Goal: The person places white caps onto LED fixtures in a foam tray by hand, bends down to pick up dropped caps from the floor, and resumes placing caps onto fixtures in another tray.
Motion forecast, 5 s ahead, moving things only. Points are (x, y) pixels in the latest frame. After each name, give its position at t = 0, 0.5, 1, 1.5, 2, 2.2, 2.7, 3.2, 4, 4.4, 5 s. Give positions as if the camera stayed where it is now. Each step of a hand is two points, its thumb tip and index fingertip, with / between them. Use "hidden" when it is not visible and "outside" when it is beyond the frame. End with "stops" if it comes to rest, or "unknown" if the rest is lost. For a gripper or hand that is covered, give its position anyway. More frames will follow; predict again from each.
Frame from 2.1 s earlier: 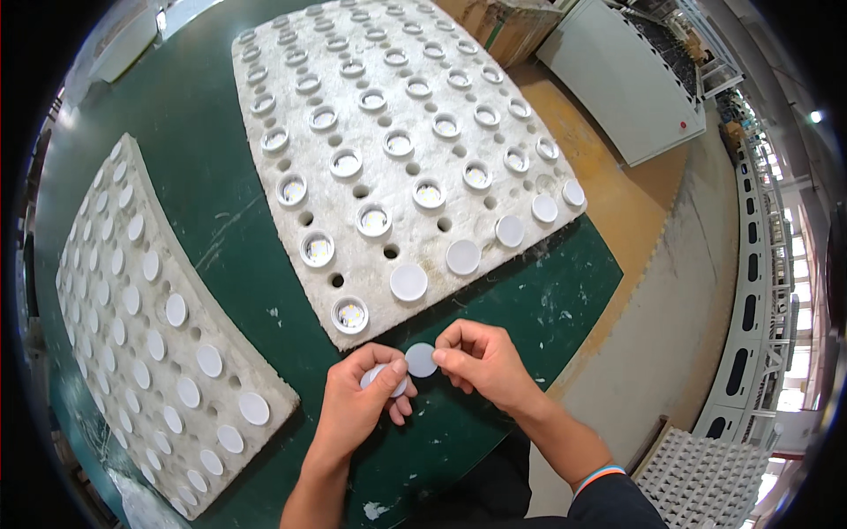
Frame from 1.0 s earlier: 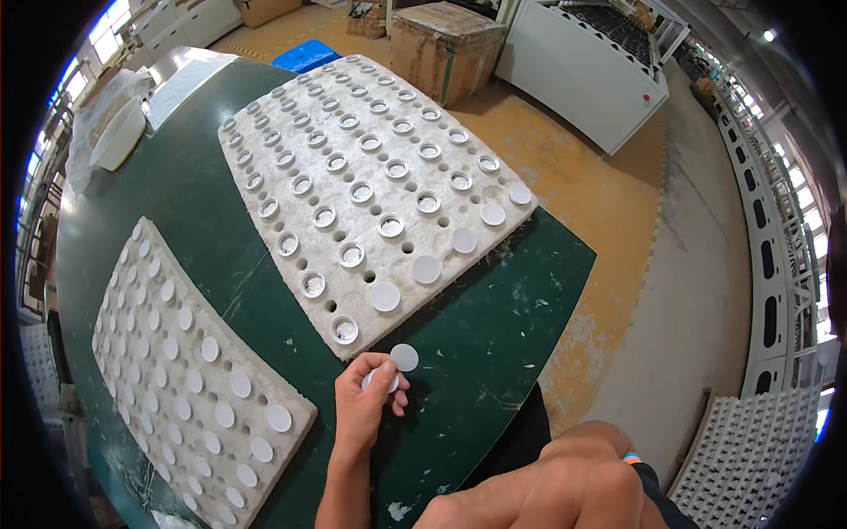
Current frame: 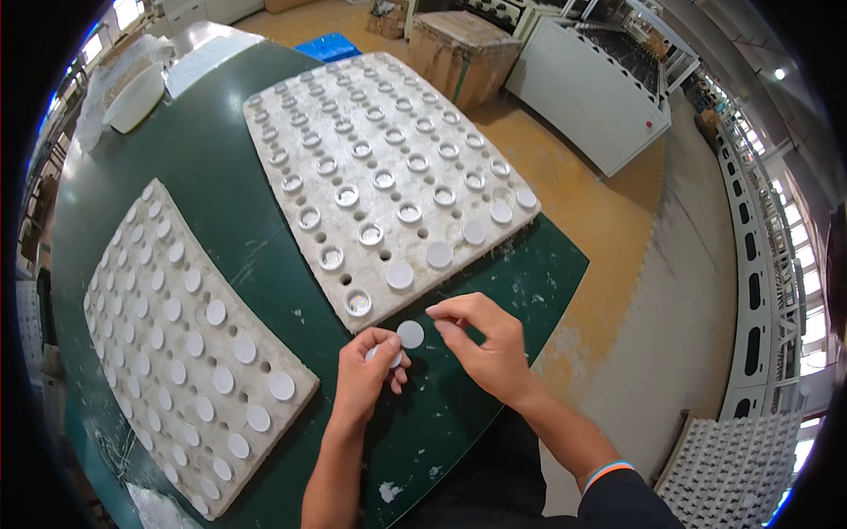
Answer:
round white cap: (410, 335) (412, 341) (411, 343) (429, 333) (432, 331) (435, 328) (430, 353) (417, 364) (413, 357) (363, 303) (359, 306)
left hand: (393, 338)/(398, 345) (396, 343)/(400, 352) (398, 347)/(404, 354) (382, 340)/(390, 329) (383, 340)/(388, 337) (383, 343)/(386, 340) (389, 348)/(390, 343) (407, 358)/(403, 373) (400, 354)/(406, 364) (392, 356)/(406, 347) (404, 360)/(411, 359)
right hand: (440, 325)/(437, 304) (422, 333)/(420, 328) (417, 356)/(411, 338) (448, 319)/(423, 330) (452, 320)/(426, 329) (455, 321)/(432, 326) (451, 339)/(427, 347) (437, 358)/(425, 369) (419, 372)/(417, 348) (376, 321)/(362, 296) (372, 319)/(357, 300)

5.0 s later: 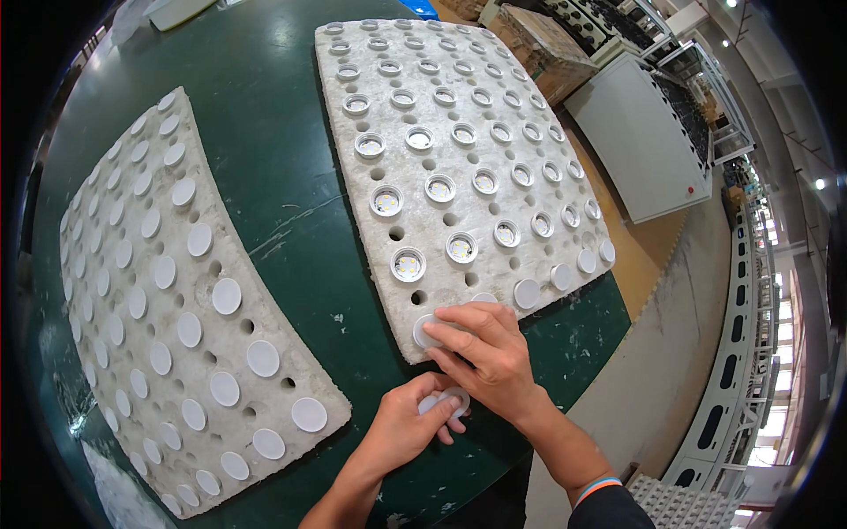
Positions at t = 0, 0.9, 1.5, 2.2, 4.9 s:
round white cap: hidden hidden (469, 388) (472, 391) (409, 263)
left hand: (459, 398)/(461, 394) (451, 395)/(456, 384) (455, 391)/(455, 383) (457, 393)/(451, 402) (455, 392)/(458, 371)
right hand: (438, 348)/(434, 327) (449, 354)/(438, 338) (477, 380)/(476, 386) (494, 373)/(488, 372) (423, 284)/(416, 259)

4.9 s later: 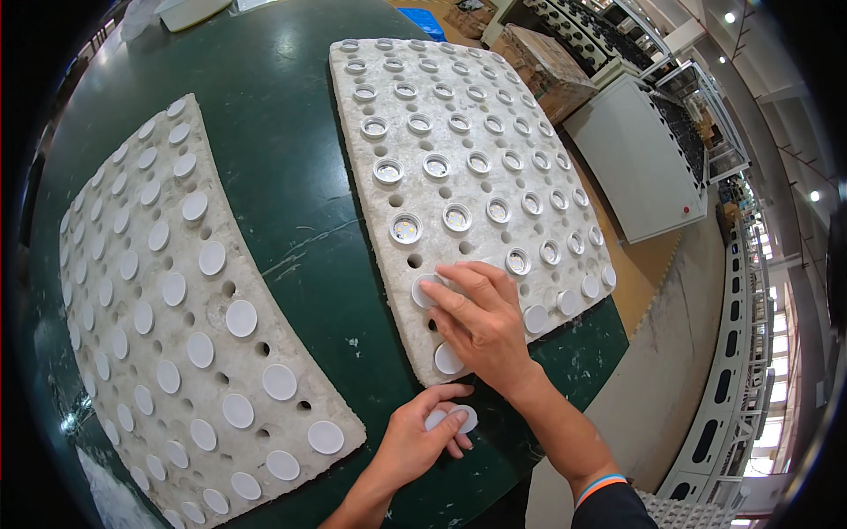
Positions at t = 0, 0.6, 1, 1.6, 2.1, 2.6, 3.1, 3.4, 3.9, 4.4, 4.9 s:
stack of white caps: (450, 419) (451, 412) (438, 417) (433, 422) (445, 429) (426, 421) (424, 422) (425, 422) (425, 424) (428, 421) (438, 415)
round white cap: hidden hidden (471, 413) (477, 411) (475, 409) (464, 405) (470, 412) (470, 413) (469, 415) (471, 412) (482, 273)
left hand: (466, 414)/(468, 393) (466, 411)/(467, 392) (470, 409)/(466, 397) (463, 409)/(463, 415) (479, 427)/(469, 426) (460, 412)/(455, 409) (453, 406)/(452, 422) (454, 407)/(452, 422) (454, 410)/(450, 422) (453, 406)/(449, 419) (458, 412)/(456, 387)
right hand: (438, 311)/(433, 287) (472, 361)/(464, 338) (483, 405)/(481, 408) (490, 400)/(486, 407) (492, 399)/(489, 405) (489, 404)/(481, 413) (482, 408)/(480, 416) (484, 405)/(480, 417) (486, 400)/(475, 411) (473, 426)/(479, 406) (481, 290)/(487, 265)

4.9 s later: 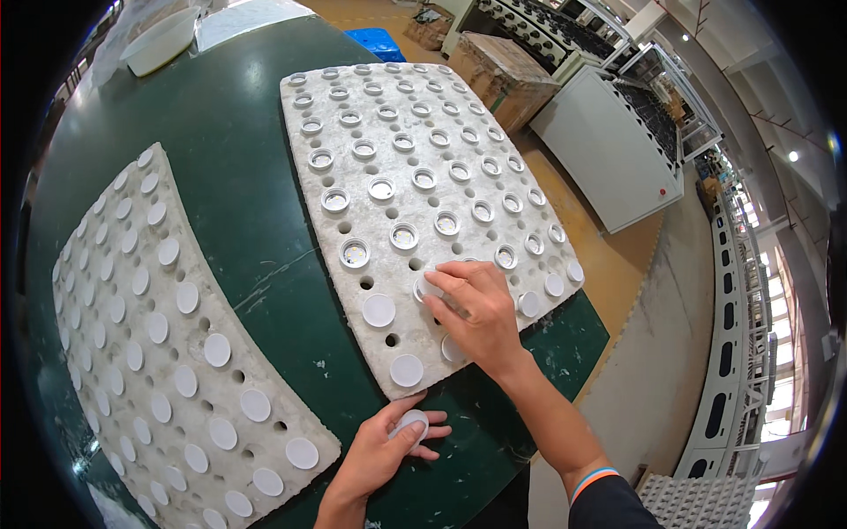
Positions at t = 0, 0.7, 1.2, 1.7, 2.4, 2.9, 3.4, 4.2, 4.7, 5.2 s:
round white cap: hidden (427, 426) (427, 426) (426, 422) (424, 416) (424, 418) (425, 414) (434, 422) (449, 417) (443, 422)
left hand: (425, 422)/(426, 398) (431, 428)/(430, 433) (430, 427)/(429, 433) unknown

